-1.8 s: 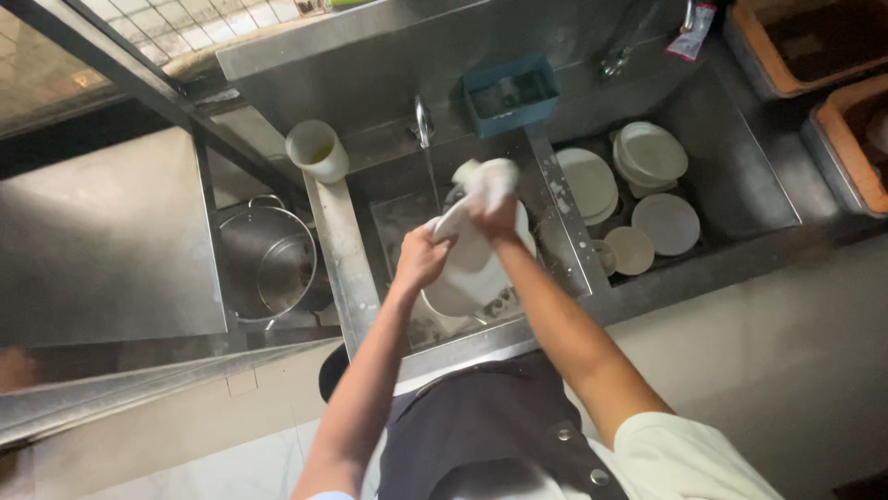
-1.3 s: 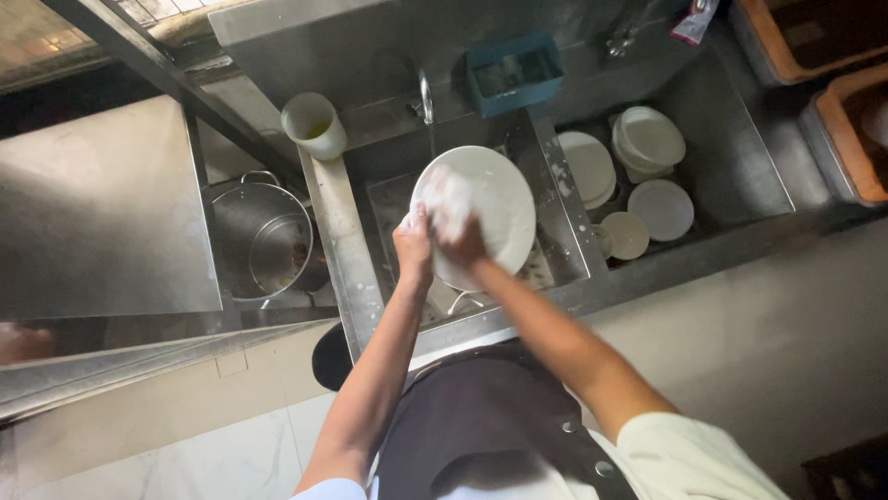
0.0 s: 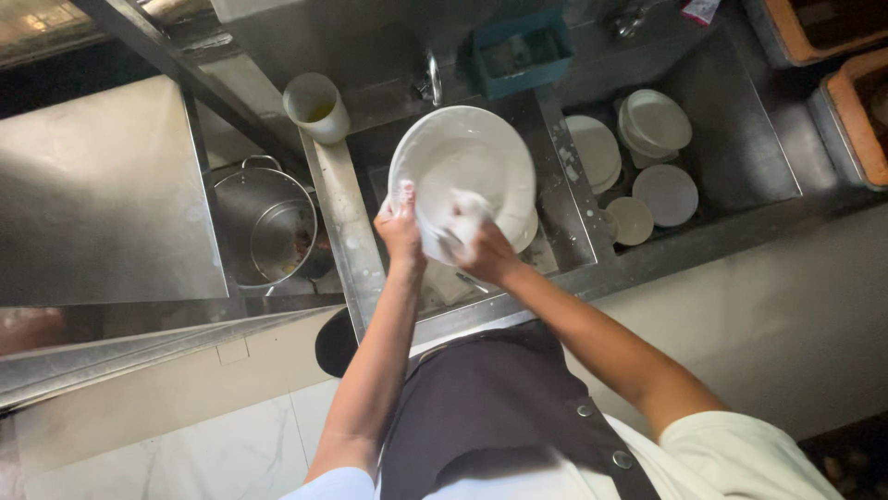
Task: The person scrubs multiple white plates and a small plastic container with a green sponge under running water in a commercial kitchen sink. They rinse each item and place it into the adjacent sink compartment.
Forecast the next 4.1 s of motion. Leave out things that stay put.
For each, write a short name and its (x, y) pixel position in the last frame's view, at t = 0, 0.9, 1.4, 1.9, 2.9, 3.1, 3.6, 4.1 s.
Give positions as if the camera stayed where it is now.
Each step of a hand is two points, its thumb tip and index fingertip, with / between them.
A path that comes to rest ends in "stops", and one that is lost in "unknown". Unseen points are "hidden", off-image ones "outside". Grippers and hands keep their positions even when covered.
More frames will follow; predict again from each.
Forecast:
large white plate: (462, 181) (462, 219) (466, 240) (457, 242) (462, 206) (470, 211) (461, 213) (464, 202)
soapy green sponge: (465, 218) (470, 158) (478, 181) (477, 186) (455, 231) (505, 183) (508, 177) (553, 179)
left hand: (409, 185)/(415, 185) (441, 202)/(444, 197) (450, 230)/(450, 214) (456, 229)/(464, 218) (416, 210)/(429, 199) (435, 212)/(444, 207) (423, 220)/(436, 211) (405, 205)/(422, 201)
right hand: (450, 231)/(448, 219) (450, 173)/(444, 156) (460, 181)/(464, 177) (472, 189)/(476, 190) (460, 227)/(465, 200) (491, 185)/(486, 166) (489, 190)/(484, 171) (532, 183)/(537, 166)

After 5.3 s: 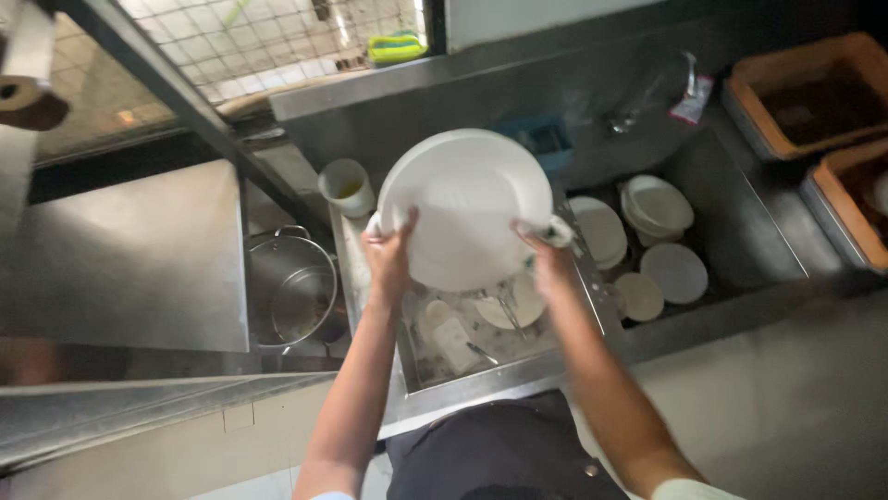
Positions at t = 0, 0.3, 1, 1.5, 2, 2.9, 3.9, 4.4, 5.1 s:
large white plate: (465, 208) (444, 202) (524, 294) (580, 243) (562, 247) (559, 209) stops
white plate: (511, 299) (511, 299) (511, 299) (511, 299) (511, 299) (467, 207) (402, 203) (408, 218) (433, 226)
soapy green sponge: (558, 233) (518, 261) (596, 307) (614, 300) (588, 299) (599, 282) (488, 246) (501, 242) (453, 223)
left hand: (407, 221)/(405, 215) (405, 234)/(398, 225) (479, 302)/(481, 301) (451, 275)/(453, 275) (456, 285)/(455, 282) (421, 289)/(418, 279) (409, 267)/(430, 261) (411, 258)/(434, 252) (418, 258)/(445, 252)
right hand: (522, 241)/(513, 227) (498, 251)/(502, 229) (566, 301)/(557, 299) (606, 274)/(609, 275) (575, 278)/(579, 283) (591, 276)/(607, 270) (472, 254)/(471, 237) (467, 255)/(477, 226) (440, 244)/(442, 226)

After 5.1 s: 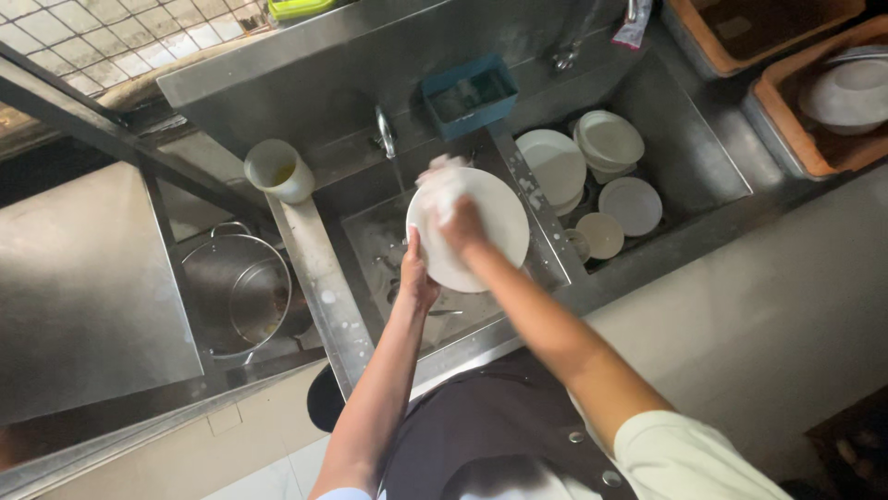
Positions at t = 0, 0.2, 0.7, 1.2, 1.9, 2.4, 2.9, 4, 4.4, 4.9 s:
white plate: (468, 229) (438, 211) (477, 237) (437, 167) (466, 204) (493, 234) (551, 197) (546, 163) stops
white plate: (453, 200) (453, 200) (453, 200) (453, 200) (453, 200) (453, 200) (453, 200) (407, 226) (410, 202) (435, 216)
soapy green sponge: (443, 189) (428, 256) (454, 251) (477, 246) (528, 251) (558, 254) (564, 245) (563, 223) (467, 251) (421, 245)
left hand: (409, 229)/(435, 220) (376, 224)/(409, 209) (442, 232)/(443, 224) (422, 219)/(412, 208) (420, 194)/(418, 190) (433, 239)/(443, 262) (454, 273)/(460, 279) (376, 255)/(365, 257) (381, 199)/(376, 211) (385, 224)/(409, 219)
right hand: (431, 212)/(431, 192) (422, 271)/(412, 250) (473, 222)/(453, 208) (461, 226)/(460, 214) (505, 189)/(496, 177) (527, 246)/(525, 240) (559, 221)/(561, 225) (567, 209)/(563, 205) (465, 245)/(465, 228) (408, 258)/(406, 232)

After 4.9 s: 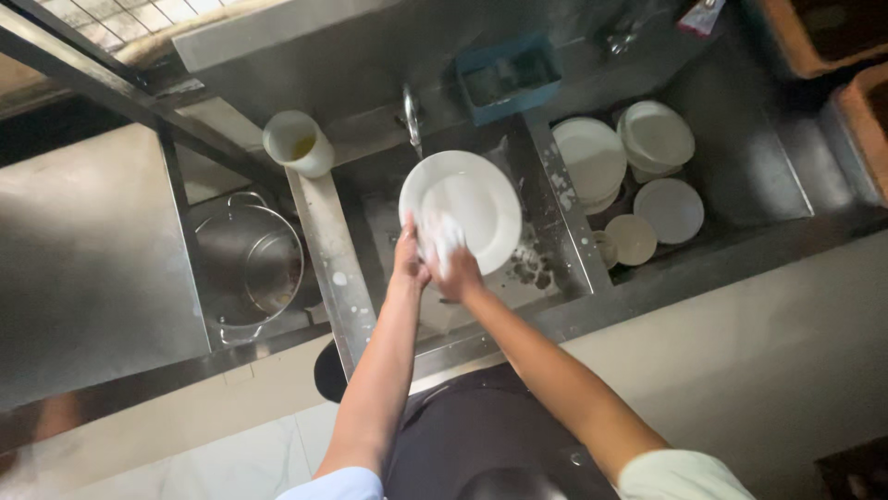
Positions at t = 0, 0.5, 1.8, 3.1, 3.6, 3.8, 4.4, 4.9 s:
white plate: (461, 212) (467, 230) (459, 258) (449, 229) (444, 239) (469, 249) (477, 241) (448, 235)
soapy green sponge: (443, 239) (439, 238) (503, 193) (455, 257) (471, 263) (493, 198) (515, 206) (534, 213)
left hand: (408, 213)/(433, 208) (413, 229)/(436, 221) (443, 249)/(446, 234) (397, 241)/(415, 225) (396, 246)/(417, 233) (416, 254)/(430, 242) (421, 245)/(417, 234) (395, 227)/(387, 218)
right hand: (428, 251)/(429, 224) (434, 256)/(431, 226) (479, 184)/(479, 188) (451, 267)/(444, 250) (453, 281)/(454, 246) (464, 213)/(477, 176) (536, 239)/(501, 228) (504, 238)/(493, 217)

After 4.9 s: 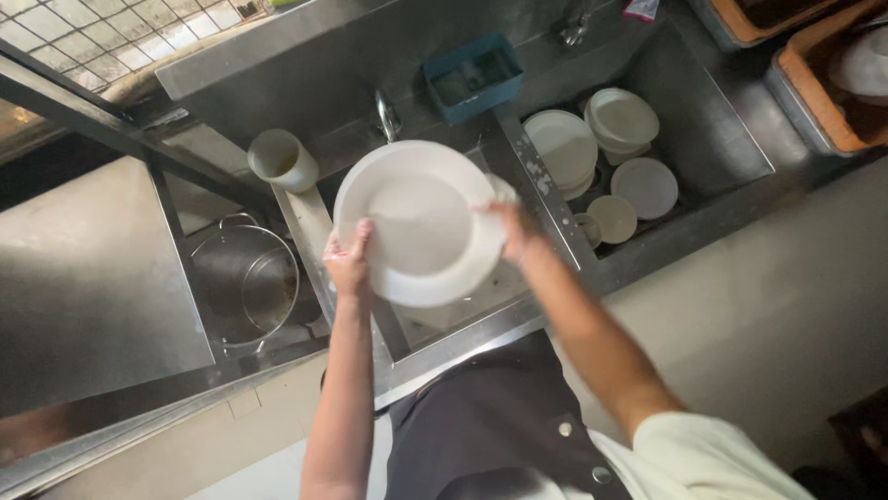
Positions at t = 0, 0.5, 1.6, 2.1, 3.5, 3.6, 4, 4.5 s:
white plate: (419, 222) (425, 184) (468, 221) (508, 220) (551, 126) stops
beige plate: hidden hidden hidden hidden (438, 213) (438, 213) (428, 232) (417, 209)
soapy green sponge: (501, 194) (525, 192) hidden (578, 240) (553, 180) (519, 150) (462, 106) (409, 105)
left hand: (369, 225)/(361, 218) (368, 195)/(364, 188) (423, 226)/(422, 216) (410, 218)/(424, 232) (357, 185)/(342, 185) (409, 244)/(397, 252) (423, 261)/(410, 263) (398, 245)/(394, 246)
right hand: (476, 222)/(464, 205) (483, 199)/(481, 189) (474, 220)/(440, 206) (548, 230)/(545, 222) (541, 179)/(553, 176) (517, 158)/(522, 139) (448, 110)/(457, 97) (415, 110)/(418, 110)

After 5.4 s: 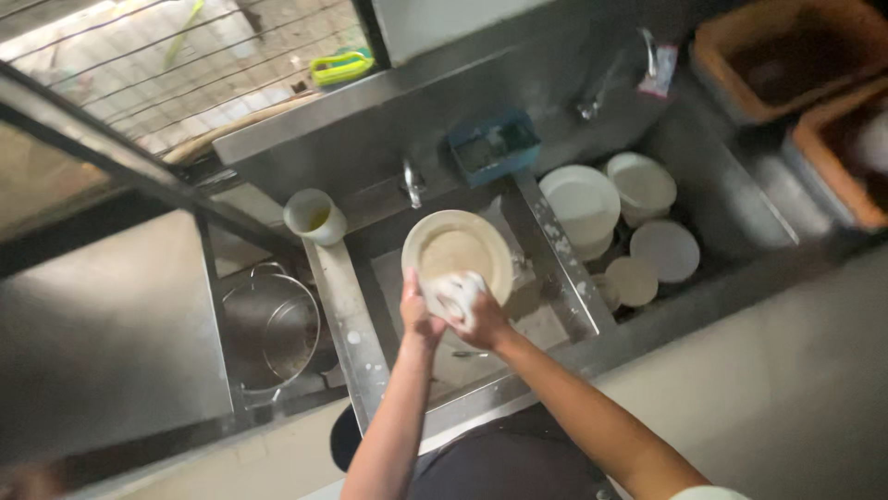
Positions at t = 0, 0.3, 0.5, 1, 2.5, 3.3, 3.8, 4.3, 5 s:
beige plate: (457, 261) (480, 279) (430, 290) (443, 277) (452, 226) (465, 274) (480, 290) (472, 320) (484, 298)
soapy green sponge: (455, 296) (460, 269) (467, 302) (486, 275) (466, 276) (480, 215) (482, 229) (499, 258) (538, 264)
left hand: (412, 274)/(432, 260) (426, 279)/(442, 268) (398, 287)/(408, 275) (402, 272)/(416, 264) (448, 254)/(466, 252) (429, 265)/(454, 252) (464, 276)/(477, 266) (478, 300)/(481, 294) (451, 295)/(462, 294)
right hand: (454, 308)/(444, 288) (451, 296)/(450, 266) (452, 310)/(446, 285) (455, 290)/(445, 273) (460, 279)/(459, 248) (474, 222)/(466, 204) (466, 248)/(464, 216) (492, 245)/(490, 246) (525, 232)/(519, 237)

